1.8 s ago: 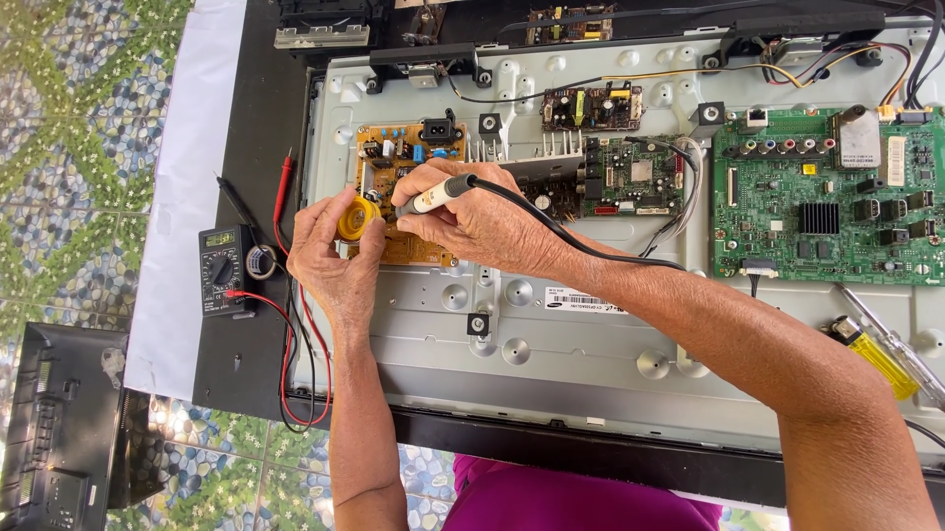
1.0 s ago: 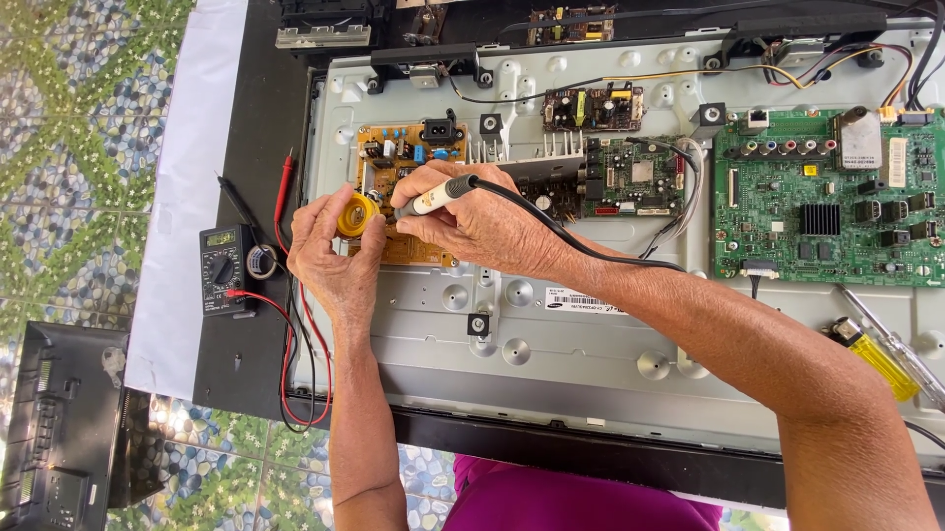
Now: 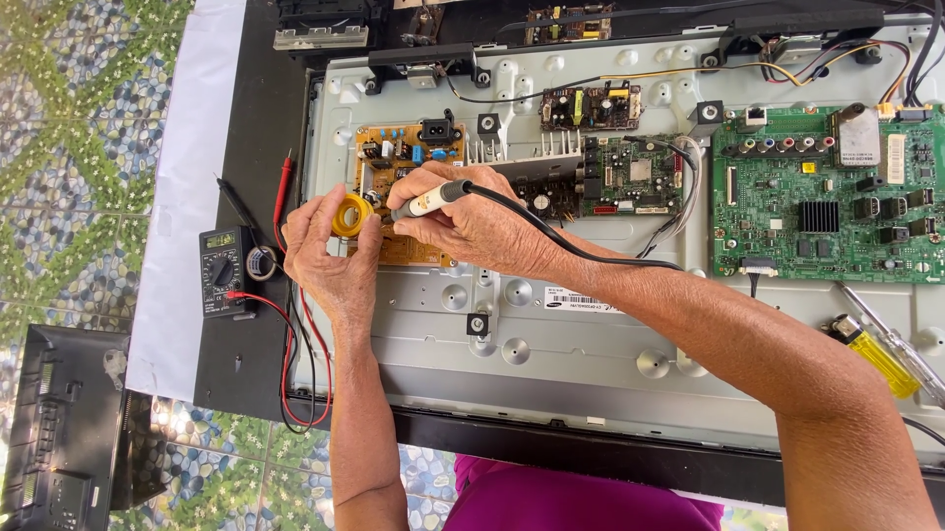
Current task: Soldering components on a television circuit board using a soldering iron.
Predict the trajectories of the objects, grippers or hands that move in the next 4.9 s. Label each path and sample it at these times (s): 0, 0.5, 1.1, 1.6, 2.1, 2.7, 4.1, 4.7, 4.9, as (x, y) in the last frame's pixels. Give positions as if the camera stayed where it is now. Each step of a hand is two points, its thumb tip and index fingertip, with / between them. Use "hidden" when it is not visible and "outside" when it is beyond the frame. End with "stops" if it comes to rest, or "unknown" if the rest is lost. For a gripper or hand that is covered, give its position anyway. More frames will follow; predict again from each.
white and gray soldering iron: (431, 201) (432, 201) (431, 200) (436, 193) (442, 181) (442, 175) (445, 168) stops
right hand: (396, 221)/(394, 207) (396, 221)/(394, 208) (395, 222)/(393, 208) (398, 216)/(395, 203) (403, 210)/(400, 194) (399, 209)/(395, 195) (406, 195)/(402, 182) stops

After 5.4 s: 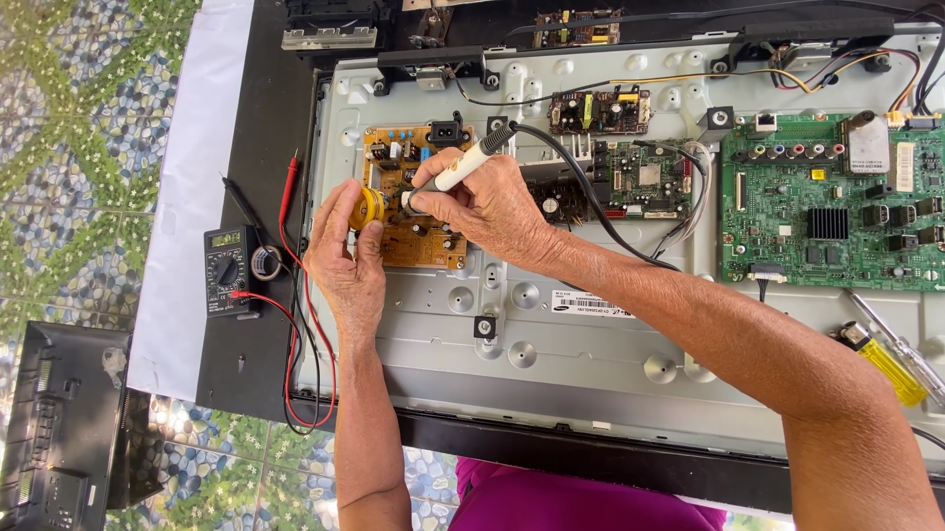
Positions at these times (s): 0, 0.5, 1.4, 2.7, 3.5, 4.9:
white and gray soldering iron: (459, 168) (456, 171) (456, 171) (472, 216) (477, 218) (482, 223)
right hand: (419, 195)/(414, 182) (420, 199)/(416, 186) (413, 202)/(419, 184) (412, 223)/(415, 210) (418, 217)/(423, 219) (421, 215)/(427, 226)

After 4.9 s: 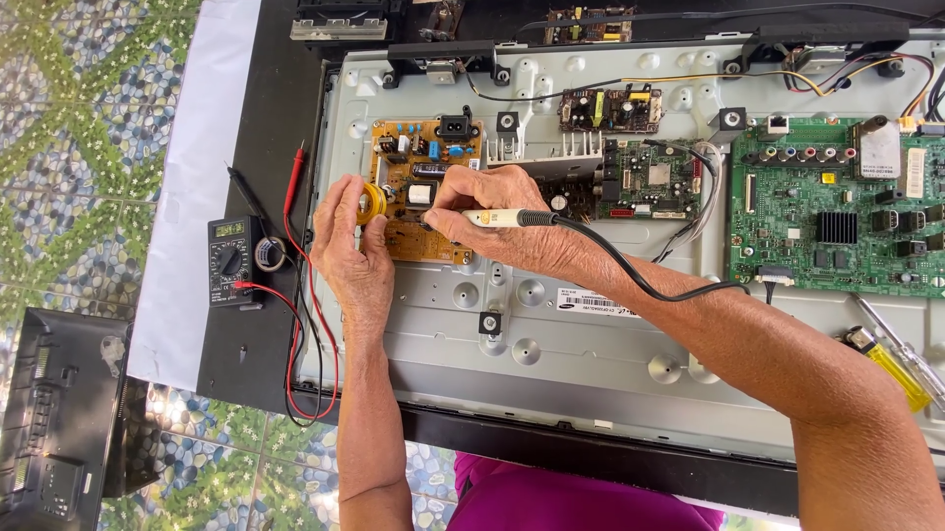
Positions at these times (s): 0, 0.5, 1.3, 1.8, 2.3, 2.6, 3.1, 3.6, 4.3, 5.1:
left hand: (376, 207)/(357, 175) (376, 208)/(357, 177) (376, 211)/(356, 179) (374, 212)/(355, 181) (374, 212)/(356, 181) (375, 213)/(356, 181) (373, 213)/(356, 180) (372, 213)/(356, 181) (373, 214)/(355, 179) (388, 223)/(360, 184)

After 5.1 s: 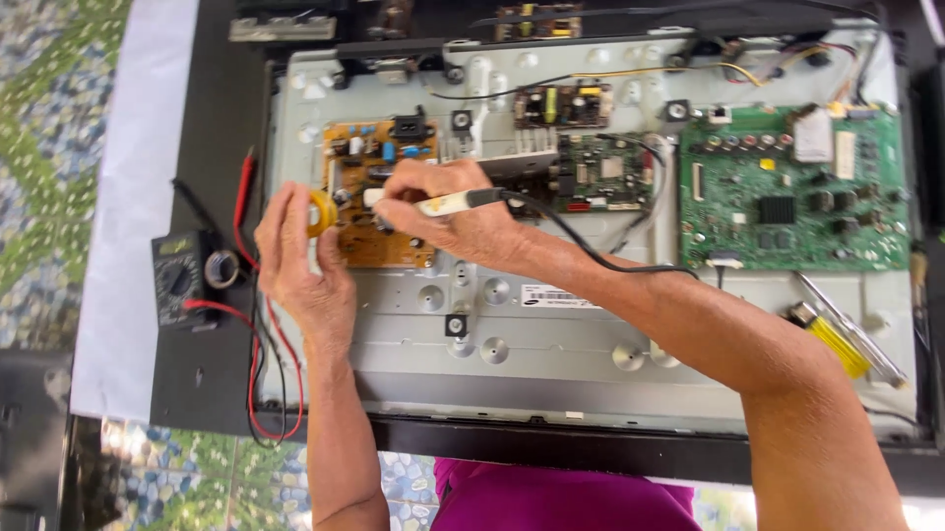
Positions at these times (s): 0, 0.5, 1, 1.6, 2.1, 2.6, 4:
white and gray soldering iron: (442, 205) (431, 203) (545, 268) (898, 284) outside (926, 387) (845, 371)
yellow solder wire spool: (319, 212) (310, 213) (314, 234) (525, 359) (586, 335) (571, 329) (239, 214)
left hand: (336, 229)/(303, 189) (321, 225)/(293, 189) (324, 249)/(292, 210) (532, 374)/(529, 351) (592, 350)/(604, 323) (579, 341)/(585, 313) (246, 225)/(238, 195)
right hand: (380, 201)/(382, 207) (358, 210)/(360, 217) (442, 277)/(467, 273) (812, 311)/(824, 249) outside/(929, 328) (915, 390)/(926, 362) (896, 407)/(889, 383)

